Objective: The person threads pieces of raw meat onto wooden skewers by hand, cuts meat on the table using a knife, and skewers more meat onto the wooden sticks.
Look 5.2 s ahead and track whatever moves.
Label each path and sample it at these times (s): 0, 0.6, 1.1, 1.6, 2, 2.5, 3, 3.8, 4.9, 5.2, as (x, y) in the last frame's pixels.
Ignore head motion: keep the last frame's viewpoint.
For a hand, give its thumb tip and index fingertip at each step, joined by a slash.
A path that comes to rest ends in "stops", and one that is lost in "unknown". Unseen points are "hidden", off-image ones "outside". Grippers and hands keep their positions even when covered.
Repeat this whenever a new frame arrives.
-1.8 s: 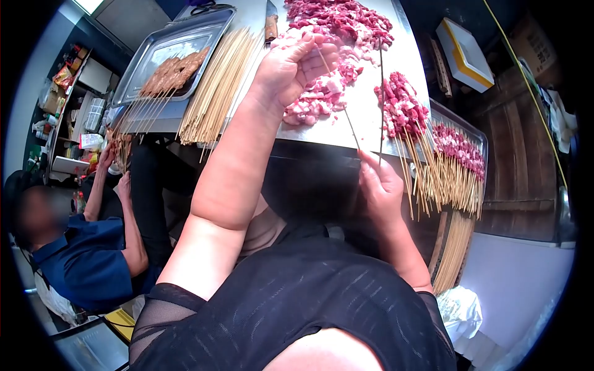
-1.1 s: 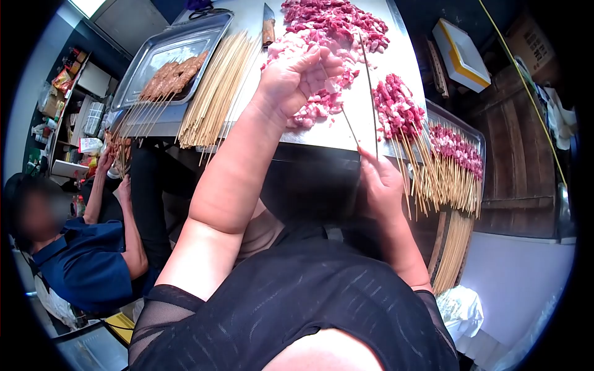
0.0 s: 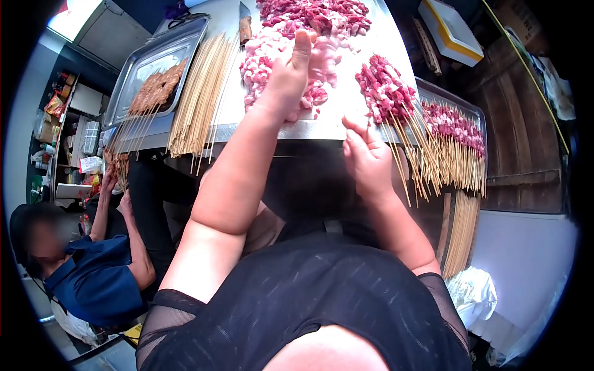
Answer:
wooden skewer with meat: (327, 91) (360, 85) (333, 90) (363, 88) (368, 88) (333, 101) (322, 102) (330, 100) (320, 98) (322, 100)
wooden skewer: (369, 97) (401, 92) (375, 91) (408, 91) (414, 94) (374, 98) (362, 99) (369, 96) (346, 95) (352, 101)
pink meat piece: hidden hidden hidden hidden (332, 54) (300, 46) (297, 49) (302, 54) (297, 52) hidden
left hand: (303, 36)/(320, 45) (317, 66)/(315, 61) (276, 32)/(290, 33) (347, 79)/(347, 62) (333, 63)/(338, 58) (296, 43)/(305, 44) (291, 43)/(304, 42) (293, 48)/(312, 48) (305, 45)/(317, 51) (300, 43)/(320, 48)
right hand: (349, 133)/(343, 119) (371, 148)/(364, 133) (355, 154)/(348, 141) (369, 151)/(364, 137) (375, 155)/(370, 141) (356, 162)/(350, 149) (348, 165)/(342, 152) (360, 161)/(356, 147) (351, 154)/(346, 138) (345, 158)/(339, 143)

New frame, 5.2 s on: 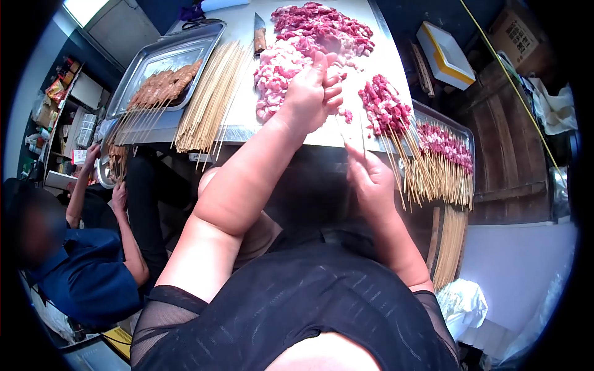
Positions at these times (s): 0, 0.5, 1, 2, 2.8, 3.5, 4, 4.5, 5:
wooden skewer with meat: (334, 108) (398, 112) (406, 121) hidden hidden hidden hidden hidden hidden
wooden skewer: (359, 111) (425, 112) (448, 109) (336, 109) (343, 107) stops
small red meat piece: (347, 116) (347, 116) (349, 116) (312, 64) (323, 61) (309, 64) (314, 65) (324, 66) (320, 64)
left hand: (320, 56)/(336, 62) (302, 42)/(317, 45) (345, 110)/(356, 107) (309, 60)/(303, 48) (317, 62)/(314, 54) (306, 53)/(316, 59) (309, 58)/(320, 61) (318, 63)/(329, 65) (313, 58)/(324, 59)
right hand: (350, 161)/(345, 148) (410, 159)/(411, 142) (423, 167)/(419, 152) (362, 173)/(359, 158) (365, 163)/(362, 149) (370, 170)/(369, 152) (370, 167)/(368, 151) (360, 162)/(359, 147) (362, 164)/(360, 150)

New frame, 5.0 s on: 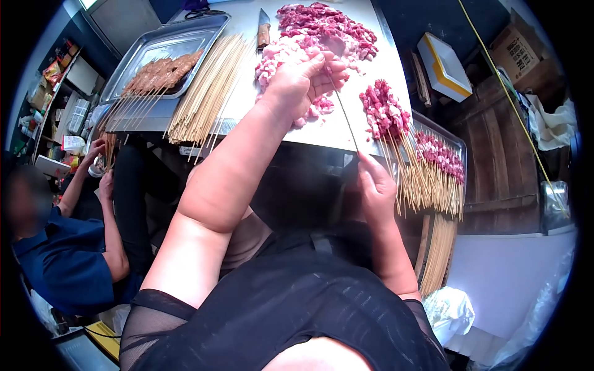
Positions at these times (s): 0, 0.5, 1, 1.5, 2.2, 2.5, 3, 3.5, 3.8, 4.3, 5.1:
wooden skewer: (343, 110) (341, 113) (340, 111) (341, 111) (320, 111) (327, 105) (359, 92) (354, 102) (356, 104) (350, 111) (333, 112)
small red meat piece: (327, 63) (330, 66) (323, 66) (326, 64) (308, 66) (327, 106) (361, 105) (355, 112) (357, 114) (352, 119) (340, 126)
pink meat piece: hidden hidden hidden hidden hidden hidden hidden hidden (325, 107) (313, 58) (312, 58)
left hand: (320, 56)/(331, 59) (323, 63)/(336, 63) (315, 53)/(325, 53) (316, 52)/(331, 56) (297, 54)/(308, 55) (312, 62)/(328, 65) (325, 63)/(323, 56) (306, 75)/(305, 73) (316, 112)/(319, 109) (314, 62)/(312, 63) (311, 55)/(320, 60)
right hand: (360, 167)/(360, 153) (354, 167)/(352, 152) (358, 169)/(356, 153) (359, 166)/(358, 151) (340, 164)/(332, 150) (340, 153)/(335, 137) (365, 154)/(363, 140) (360, 160)/(358, 145) (362, 163)/(359, 147) (358, 167)/(356, 151) (353, 169)/(350, 155)

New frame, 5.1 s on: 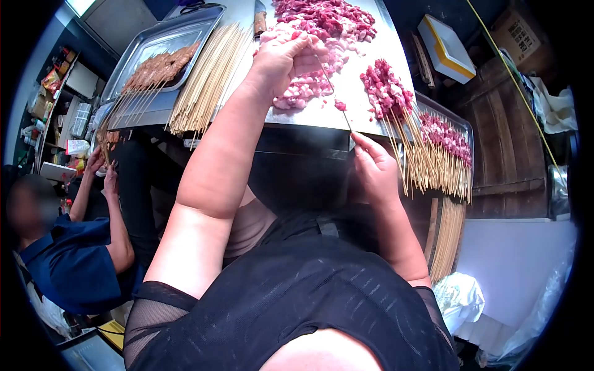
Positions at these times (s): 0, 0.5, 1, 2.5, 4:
wooden skewer: (333, 93) (343, 89) (352, 86) (343, 96) (366, 75)
small red meat piece: (341, 106) (349, 101) (357, 96) (349, 108) (369, 88)
pink meat piece: (307, 40) (309, 39) (333, 43) (319, 47) (361, 49)
left hand: (306, 37)/(316, 41) (314, 41)/(323, 46) (331, 51)/(337, 56) (316, 39)/(328, 42) (336, 57)/(325, 61)

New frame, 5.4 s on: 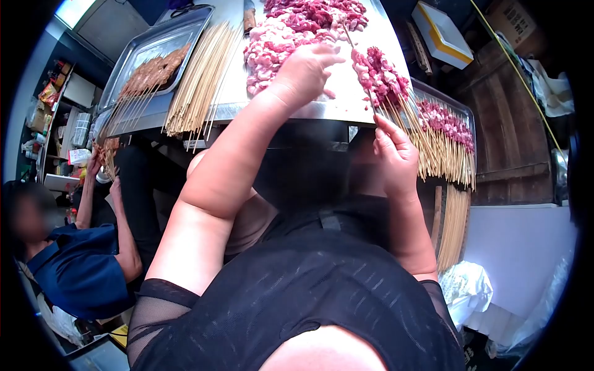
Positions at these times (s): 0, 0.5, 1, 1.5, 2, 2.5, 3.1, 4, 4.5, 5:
wooden skewer: (364, 76) (357, 72) (336, 80) (331, 83) (332, 81) (332, 81) (342, 80) (333, 83) stops
small red meat piece: (370, 94) (363, 83) (343, 91) (338, 95) (338, 92) (336, 88) (342, 82) (339, 93) (341, 95) (336, 90)
pink meat piece: (359, 63) (355, 61) (332, 73) (327, 78) (328, 76) (329, 74) (330, 77) stops
pale fatty meat piece: hidden (335, 90) (307, 34) (298, 32) (304, 30) (321, 35) (322, 47) (324, 63) stops
left hand: (329, 68)/(343, 57) (335, 89)/(338, 83) (299, 30)/(303, 27) (296, 28)/(299, 22) (302, 30)/(306, 21) (313, 33)/(324, 26) (326, 41)/(349, 51) (288, 28)/(302, 29) (296, 23)/(307, 25) (299, 28)/(311, 28)
right hand: (379, 133)/(376, 116) (376, 134)/(375, 116) (365, 139)/(361, 124) (362, 140)/(357, 126) (361, 136)/(357, 123) (353, 135)/(349, 121) (358, 131)/(354, 117) (360, 137)/(355, 124) (365, 139)/(361, 125) (355, 135)/(353, 121)

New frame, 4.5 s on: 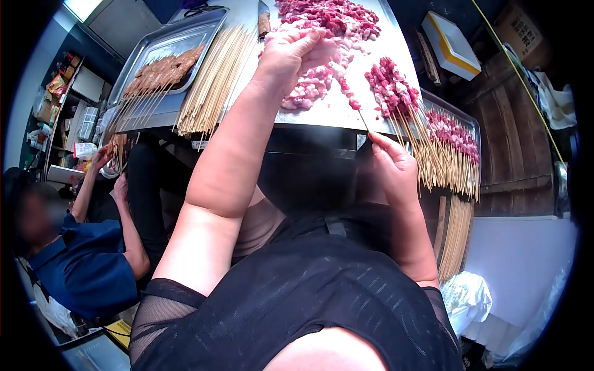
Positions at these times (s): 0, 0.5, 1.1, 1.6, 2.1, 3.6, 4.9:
wooden skewer: (348, 93) (345, 91) (352, 83) (341, 88) (367, 85) hidden hidden
bunch of raw meat skewers: (398, 109) (398, 109) (398, 109) (398, 109) (398, 109) (392, 105) (440, 147)
small red meat piece: (355, 104) (349, 99) (354, 86) hidden hidden hidden hidden
red meat piece: (321, 33) (321, 36) (333, 41) (327, 47) (352, 47) hidden hidden
left hand: (314, 31)/(324, 33) (316, 36)/(328, 36) (331, 41)/(350, 43) (337, 44)/(347, 54) (310, 28)/(346, 38) (364, 96)/(355, 60) (362, 101)/(368, 76)
right hand: (376, 148)/(372, 134) (367, 144)/(365, 130) (370, 135)/(365, 121) (356, 137)/(350, 122) (383, 138)/(381, 121) (436, 147)/(439, 140) (475, 182)/(480, 174)

